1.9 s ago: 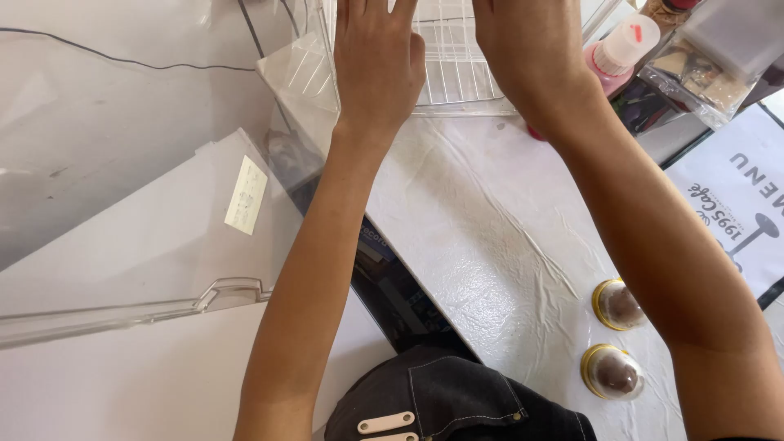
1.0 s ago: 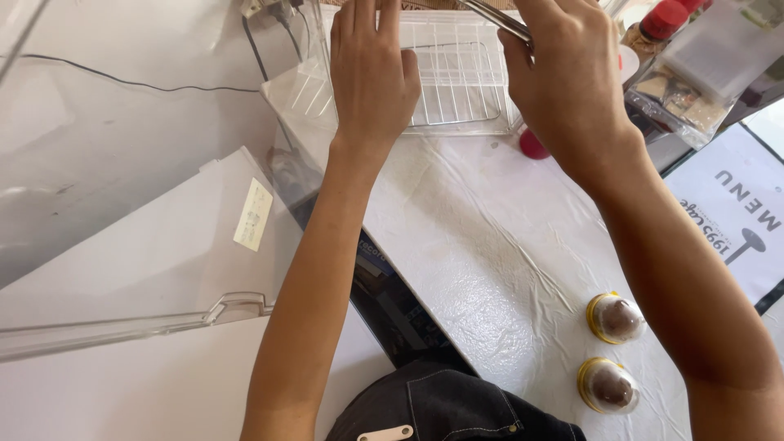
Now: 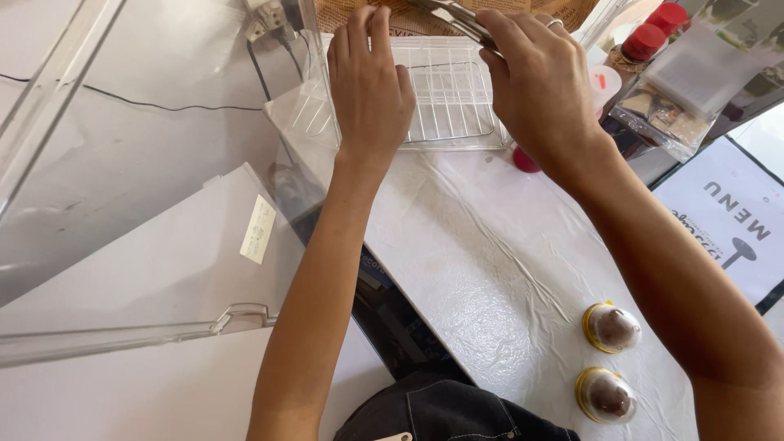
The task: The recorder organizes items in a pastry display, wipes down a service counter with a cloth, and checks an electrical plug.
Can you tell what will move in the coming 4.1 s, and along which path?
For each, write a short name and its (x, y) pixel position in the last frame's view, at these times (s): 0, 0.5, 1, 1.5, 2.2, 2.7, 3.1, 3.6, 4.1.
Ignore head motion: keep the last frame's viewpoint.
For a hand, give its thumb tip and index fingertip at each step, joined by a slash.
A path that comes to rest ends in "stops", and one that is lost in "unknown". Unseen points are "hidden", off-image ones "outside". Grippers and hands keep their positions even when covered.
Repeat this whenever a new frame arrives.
metal tongs: (463, 21) (479, 15) outside (480, 9) (442, 23) (471, 46) (458, 42) (503, 29) hidden
right hand: (483, 48)/(484, 20) (503, 43)/outside (493, 15)/outside (500, 26)/(499, 1) (481, 50)/(468, 9) (486, 53)/(475, 46) (491, 55)/(480, 40) (524, 47)/(518, 19) (541, 33)/(532, 60)

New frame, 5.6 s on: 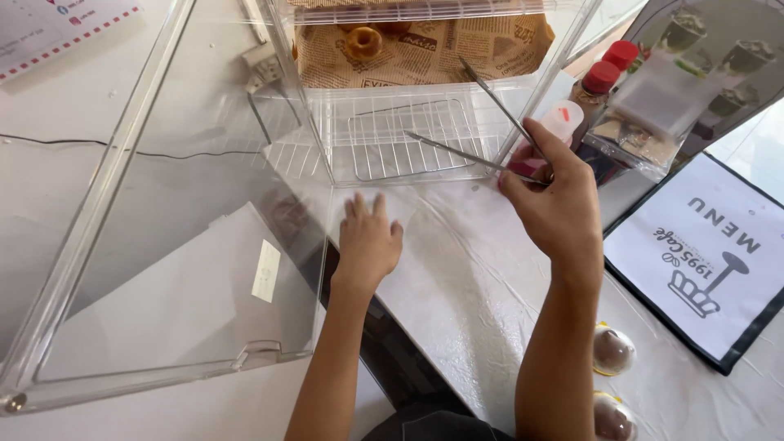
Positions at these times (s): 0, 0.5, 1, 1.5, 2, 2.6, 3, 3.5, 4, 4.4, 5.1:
metal tongs: (490, 135) (443, 101) (399, 57) (406, 40) (405, 40) (413, 36) (411, 38) (420, 121) (549, 261) (665, 319) (674, 323)
chocolate dessert in clear dome with yellow base: (612, 419) (612, 419) (612, 419) (612, 419) (612, 419) (612, 419) (612, 419) (612, 419) (612, 419) (612, 419) (626, 407)
small glazed ring doughnut: (363, 43) (363, 43) (356, 25) (356, 13) (341, 16) (342, 13) hidden hidden hidden hidden hidden
left hand: (398, 225)/(379, 198) (408, 246)/(391, 212) (408, 243)/(390, 209) (408, 245)/(389, 210) (408, 245)/(388, 211) (408, 245)/(388, 210) (405, 247)/(389, 211) (408, 250)/(388, 211) (392, 241)/(383, 213) (395, 246)/(380, 210) (610, 367)/(651, 333)
right hand: (503, 176)/(524, 121) (452, 144)/(475, 89) (414, 92)/(412, 58) (410, 56)/(407, 18) (408, 55)/(403, 18) (412, 50)/(411, 17) (417, 54)/(410, 19) (431, 160)/(451, 113) (544, 298)/(564, 280) (652, 343)/(710, 349) (591, 406)/(659, 397)

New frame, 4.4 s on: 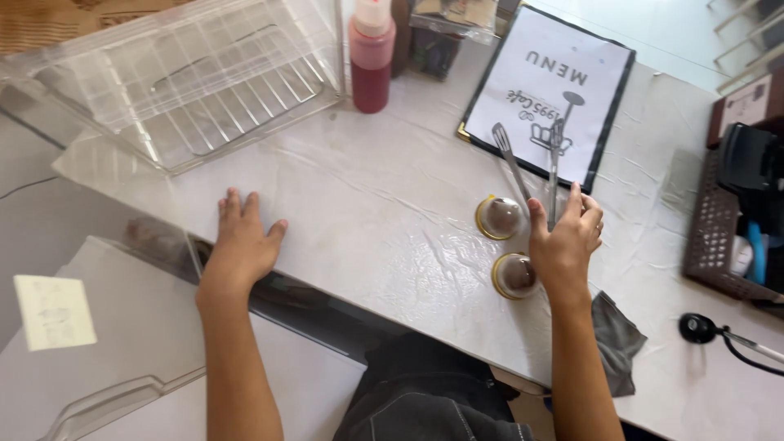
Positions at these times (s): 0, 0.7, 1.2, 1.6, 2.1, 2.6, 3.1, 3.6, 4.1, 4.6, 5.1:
metal tongs: (537, 178) (543, 161) stops
chocolate dessert in clear dome with yellow base: (500, 217) (505, 217) (422, 171) (356, 203) (319, 247) (319, 247) (318, 241) (321, 242) (318, 235) (317, 228) (308, 179)
chocolate dessert in clear dome with yellow base: (514, 274) (528, 267) (509, 223) (454, 207) (419, 236) (422, 225) (413, 224) (405, 216) (405, 216) (405, 216) (401, 187)
left hand: (282, 223)/(250, 193) (509, 239)/(529, 194) (436, 192)/(438, 147) (373, 215)/(347, 177) (373, 245)/(356, 212) (427, 244)/(409, 208) (354, 254)/(338, 220) (336, 243)/(329, 220) (323, 243)/(297, 218) (334, 252)/(307, 206) (348, 195)/(306, 153)
right hand: (534, 202)/(575, 186) (507, 278)/(552, 243) (496, 234)/(516, 201) (448, 230)/(453, 213) (413, 261)/(432, 205) (427, 250)/(429, 207) (409, 255)/(424, 208) (348, 261)/(337, 221) (340, 254)/(332, 218) (371, 245)/(349, 224) (394, 213)/(405, 164)

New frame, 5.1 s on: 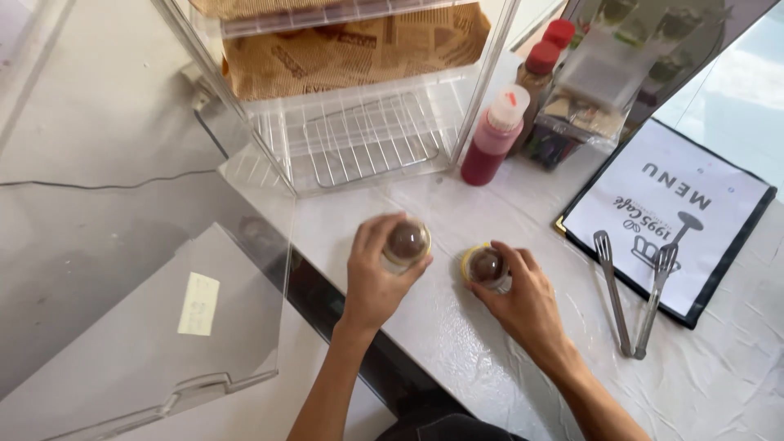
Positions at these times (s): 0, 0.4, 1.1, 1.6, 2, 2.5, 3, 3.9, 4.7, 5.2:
chocolate dessert in clear dome with yellow base: (407, 243) outside outside outside outside outside stops
chocolate dessert in clear dome with yellow base: (485, 266) outside outside outside outside outside stops
clear acrylic pastry display case with hinged door: (358, 86) (358, 86) (358, 86) (358, 86) (358, 86) (358, 86) (358, 86) (347, 25) (357, 30) (358, 40)
left hand: (433, 260)/(408, 213) outside outside outside outside (416, 144)/(414, 101) (359, 321)/(321, 310) (301, 343)/(217, 349) (384, 327)/(373, 297) (329, 216)/(295, 189)
right hand: (469, 286)/(493, 243) (408, 46)/outside (411, 11)/outside outside outside (410, 40)/outside outside (227, 51)/outside outside outside

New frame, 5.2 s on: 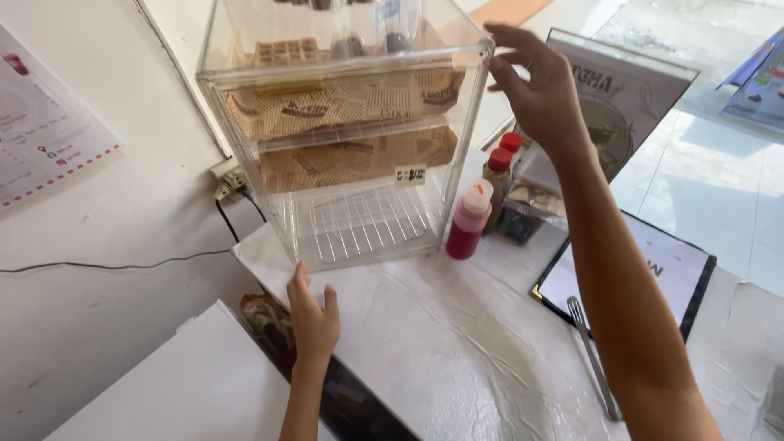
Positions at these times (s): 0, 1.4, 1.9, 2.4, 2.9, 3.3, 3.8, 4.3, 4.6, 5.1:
clear acrylic pastry display case with hinged door: (355, 141) (357, 155) (356, 157) (363, 150) (371, 127) (389, 114) (386, 106) (417, 114) (430, 111) (426, 109)
left hand: (330, 285)/(300, 262) (313, 272)/(287, 264) (318, 268)/(295, 268) (312, 261)/(291, 250) (315, 218)/(299, 205) (324, 191)/(311, 173) (337, 179)/(327, 157) (342, 184)/(333, 160) (342, 179)/(332, 154) (350, 176)/(327, 153)
right hand: (491, 62)/(490, 26) (495, 143)/(500, 50) (481, 84)/(492, 67) (474, 71)/(476, 53) (461, 52)/(472, 24) (450, 56)/(463, 25) (453, 70)/(460, 11) (450, 93)/(459, 28) (471, 93)/(481, 30) (461, 95)/(467, 24)

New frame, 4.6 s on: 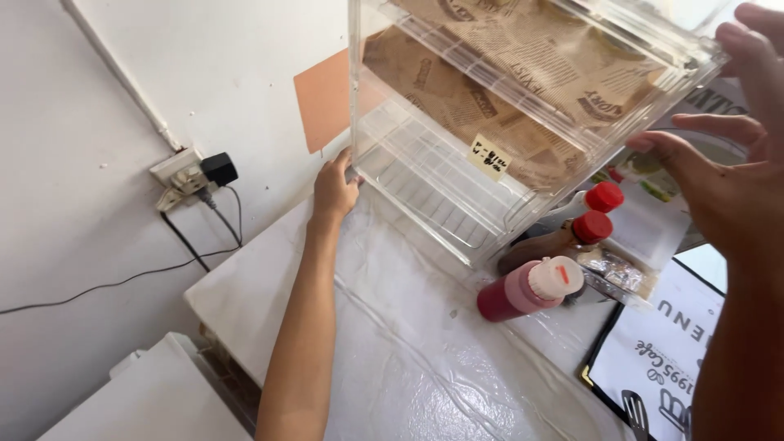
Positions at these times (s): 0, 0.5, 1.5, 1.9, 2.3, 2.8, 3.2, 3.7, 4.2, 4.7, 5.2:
metal tongs: (637, 414) (637, 414) outside outside outside (429, 270) (430, 187) (436, 176) (460, 172) (466, 184) (466, 184)
clear acrylic pastry display case with hinged door: (490, 110) (476, 100) (492, 125) (495, 123) (505, 149) (480, 144) (504, 119) (499, 119) (503, 111) (502, 111) (496, 117)
left hand: (361, 178)/(351, 145) (377, 181)/(350, 149) (555, 216)/(532, 188) (528, 216)/(521, 205) (473, 266)/(464, 248) (366, 288)/(321, 266) (355, 290)/(325, 268) stops
right hand: (635, 140)/(712, 53) (649, 158)/(731, 51) outside outside outside (457, 304)/(450, 274) (446, 218)/(448, 182) (459, 201)/(456, 187) (471, 203)/(474, 196) (444, 207)/(445, 183) (402, 190)/(420, 184)

